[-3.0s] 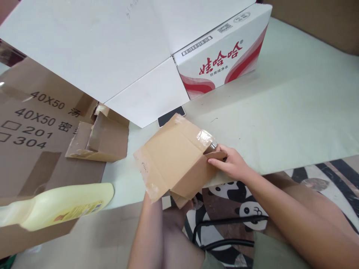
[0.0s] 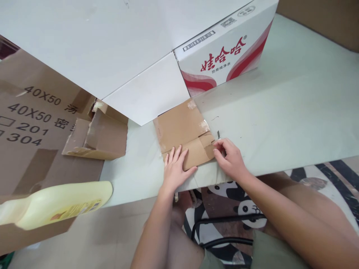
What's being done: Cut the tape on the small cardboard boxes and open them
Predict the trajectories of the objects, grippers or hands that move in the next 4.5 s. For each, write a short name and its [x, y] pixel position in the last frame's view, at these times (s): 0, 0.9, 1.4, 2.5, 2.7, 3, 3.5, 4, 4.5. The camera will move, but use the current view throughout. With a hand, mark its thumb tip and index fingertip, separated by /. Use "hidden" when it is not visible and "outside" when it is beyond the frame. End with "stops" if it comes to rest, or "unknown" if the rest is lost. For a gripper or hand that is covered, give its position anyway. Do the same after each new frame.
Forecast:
small cardboard box with tabbed flaps: [184, 136] [183, 136] [179, 137] [181, 137] [181, 136] [173, 129] [173, 138] [178, 152] [178, 150]
white utility knife: [219, 139] [220, 145] [220, 159] [223, 167] stops
left hand: [194, 167]/[187, 150] [187, 160]/[183, 150] [193, 161]/[189, 149] [180, 158]/[178, 149] [180, 157]/[176, 149] [167, 150]/[152, 146] [160, 151]/[163, 149] [152, 151]/[155, 149] [146, 152]/[148, 149]
right hand: [216, 150]/[214, 148] [215, 150]/[213, 150] [215, 148]/[213, 148] [210, 147]/[209, 137] [207, 147]/[205, 137] [209, 142]/[213, 128] [208, 143]/[204, 137] [214, 138]/[208, 135] [211, 140]/[211, 137]

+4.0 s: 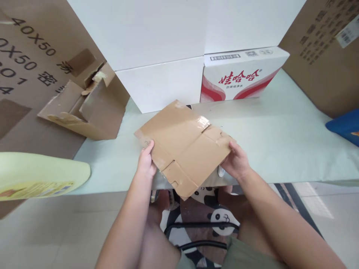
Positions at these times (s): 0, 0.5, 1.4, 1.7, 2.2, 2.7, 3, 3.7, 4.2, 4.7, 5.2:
left hand: [155, 141]/[158, 139] [149, 141]/[151, 138] [136, 142]/[147, 133] [136, 142]/[148, 133] [136, 142]/[147, 135] [136, 142]/[145, 137] [136, 142]/[146, 137] [136, 143]/[146, 137] [137, 143]/[146, 137] [140, 143]/[148, 138] [140, 143]/[148, 138]
right hand: [225, 141]/[217, 138] [221, 143]/[218, 141] [220, 143]/[217, 141] [220, 143]/[216, 140] [220, 143]/[217, 141] [219, 144]/[216, 141] [219, 144]/[216, 141] [218, 144]/[215, 142] stops

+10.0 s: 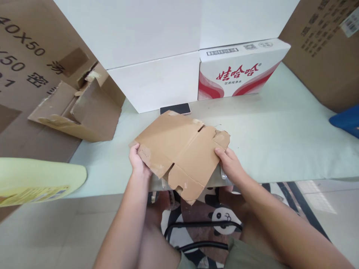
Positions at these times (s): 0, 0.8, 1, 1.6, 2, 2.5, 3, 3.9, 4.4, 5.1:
small cardboard box with tabbed flaps: [181, 152] [176, 137] [175, 139] [200, 112] [348, 119] [306, 73] stops
small brown taped cardboard box: [85, 110] [85, 110] [85, 110] [85, 110] [85, 110] [85, 110] [85, 110] [129, 131] [167, 149] [176, 162]
left hand: [140, 144]/[146, 141] [146, 144]/[145, 138] [145, 143]/[146, 138] [147, 139]/[153, 139] [155, 144]/[159, 146] [159, 143]/[163, 146] [149, 151]/[150, 151] [105, 157]/[100, 164] [89, 151]/[100, 145] [138, 145]/[137, 131]
right hand: [214, 147]/[208, 148] [213, 148]/[211, 153] [214, 148]/[213, 155] [236, 148]/[235, 150] [347, 165]/[351, 175] [303, 104]/[306, 103] [200, 136]/[199, 134] unknown

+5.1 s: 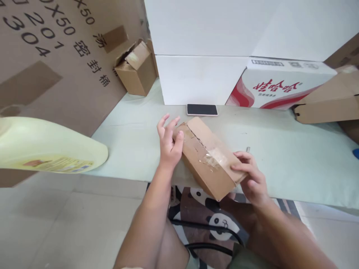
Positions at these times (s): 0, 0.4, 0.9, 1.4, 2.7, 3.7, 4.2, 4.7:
small brown taped cardboard box: [209, 158] [201, 160] [200, 134] [205, 156] [206, 150] [202, 147] stops
white utility knife: [248, 150] [248, 150] [248, 150] [248, 150] [244, 163] [243, 169] [239, 172] [238, 172]
left hand: [183, 134]/[182, 120] [185, 138]/[189, 135] [165, 127]/[174, 130] [184, 138]/[192, 144] [196, 139]/[199, 137] [191, 137]/[195, 134] [193, 137]/[193, 133] [191, 137]/[189, 131]
right hand: [246, 179]/[232, 167] [246, 164]/[233, 151] [237, 183]/[228, 156] [232, 173]/[230, 160] [245, 160]/[234, 156] [243, 167]/[232, 165] [239, 169]/[228, 166] [238, 169]/[228, 167]

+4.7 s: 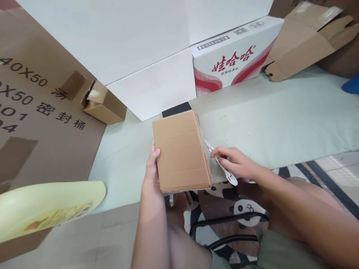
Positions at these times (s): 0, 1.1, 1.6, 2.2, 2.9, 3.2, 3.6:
small brown taped cardboard box: [181, 152] [184, 152] [185, 143] [184, 134] [181, 137] stops
white utility knife: [221, 163] [215, 170] [211, 138] [222, 147] [219, 147] [219, 151] [220, 152]
right hand: [220, 160]/[212, 161] [211, 160]/[207, 161] [210, 156]/[205, 153] [224, 139]/[216, 140] [215, 147]/[212, 142] [216, 146]/[211, 144] [216, 145]/[210, 144]

